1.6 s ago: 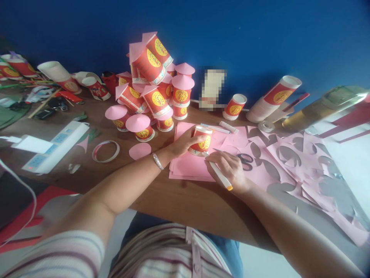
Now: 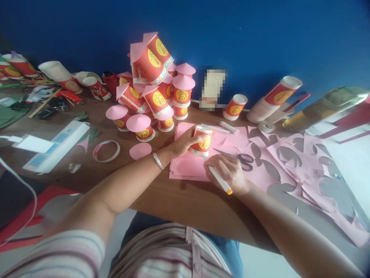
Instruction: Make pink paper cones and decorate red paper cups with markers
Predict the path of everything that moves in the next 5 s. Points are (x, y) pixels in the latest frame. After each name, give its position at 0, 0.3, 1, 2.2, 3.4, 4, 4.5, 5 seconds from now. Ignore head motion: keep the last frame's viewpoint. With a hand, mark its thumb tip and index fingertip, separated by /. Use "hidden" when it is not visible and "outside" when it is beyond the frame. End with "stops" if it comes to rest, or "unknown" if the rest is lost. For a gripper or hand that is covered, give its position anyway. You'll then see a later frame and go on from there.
white marker with orange end: (220, 179) (219, 178) (222, 181) (219, 183) (219, 174) (220, 182) (218, 182) (215, 186)
left hand: (209, 136)/(211, 134) (209, 136)/(211, 134) (208, 136)/(210, 134) (209, 137)/(209, 134) (209, 137)/(210, 134) (207, 135)/(208, 132) (202, 132)/(207, 126) (209, 140)/(208, 134)
right hand: (209, 165)/(205, 167) (210, 165)/(206, 168) (210, 164)/(209, 169) (207, 167)/(203, 171) (209, 160)/(206, 161) (207, 166)/(204, 168) (205, 168)/(202, 172) (202, 172)/(200, 175)

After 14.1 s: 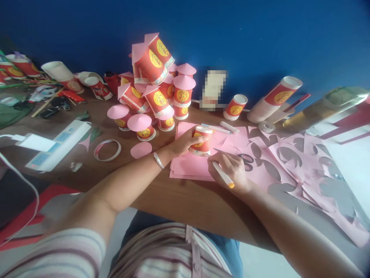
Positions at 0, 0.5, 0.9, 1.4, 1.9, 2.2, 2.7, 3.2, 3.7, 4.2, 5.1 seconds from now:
white marker with orange end: (223, 175) (221, 180) (219, 178) (217, 177) (219, 181) (219, 181) (223, 177) (222, 179) (218, 181) (217, 181) (221, 177)
left hand: (209, 138)/(212, 134) (209, 137)/(213, 134) (210, 137)/(214, 133) (211, 138)/(214, 133) (210, 139)/(213, 134) (209, 138)/(212, 134) (209, 138)/(211, 134) (207, 135)/(209, 133) (202, 134)/(207, 126) (209, 137)/(209, 134) (206, 135)/(211, 133)
right hand: (214, 160)/(211, 165) (210, 165)/(208, 170) (210, 164)/(208, 168) (209, 163)/(205, 166) (208, 166)/(204, 168) (209, 166)/(205, 169) (212, 161)/(210, 165) (209, 164)/(206, 167) (205, 167)/(203, 170) (205, 167)/(202, 171) (210, 162)/(207, 166)

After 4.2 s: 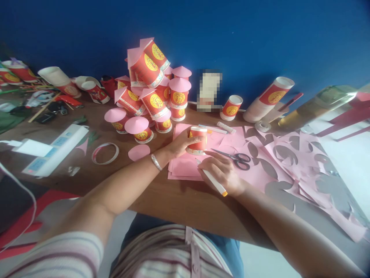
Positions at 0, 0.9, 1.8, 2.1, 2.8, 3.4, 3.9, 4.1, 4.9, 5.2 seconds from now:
white marker with orange end: (214, 181) (218, 177) (217, 175) (218, 173) (217, 176) stops
right hand: (202, 168)/(199, 171) (206, 163)/(204, 166) (206, 162)/(204, 164) (207, 160)/(204, 162) (206, 162)/(204, 165) stops

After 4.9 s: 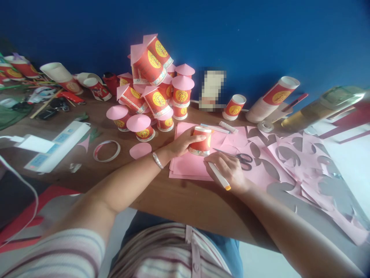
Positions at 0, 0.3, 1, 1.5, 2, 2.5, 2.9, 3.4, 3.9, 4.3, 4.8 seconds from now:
right hand: (208, 160)/(206, 164) (209, 162)/(205, 165) (210, 164)/(206, 167) (207, 166)/(203, 170) (205, 168)/(202, 171) (208, 165)/(205, 168) (207, 163)/(206, 166) (208, 162)/(205, 165) (208, 160)/(206, 163) (210, 160)/(206, 161) (208, 163)/(205, 165)

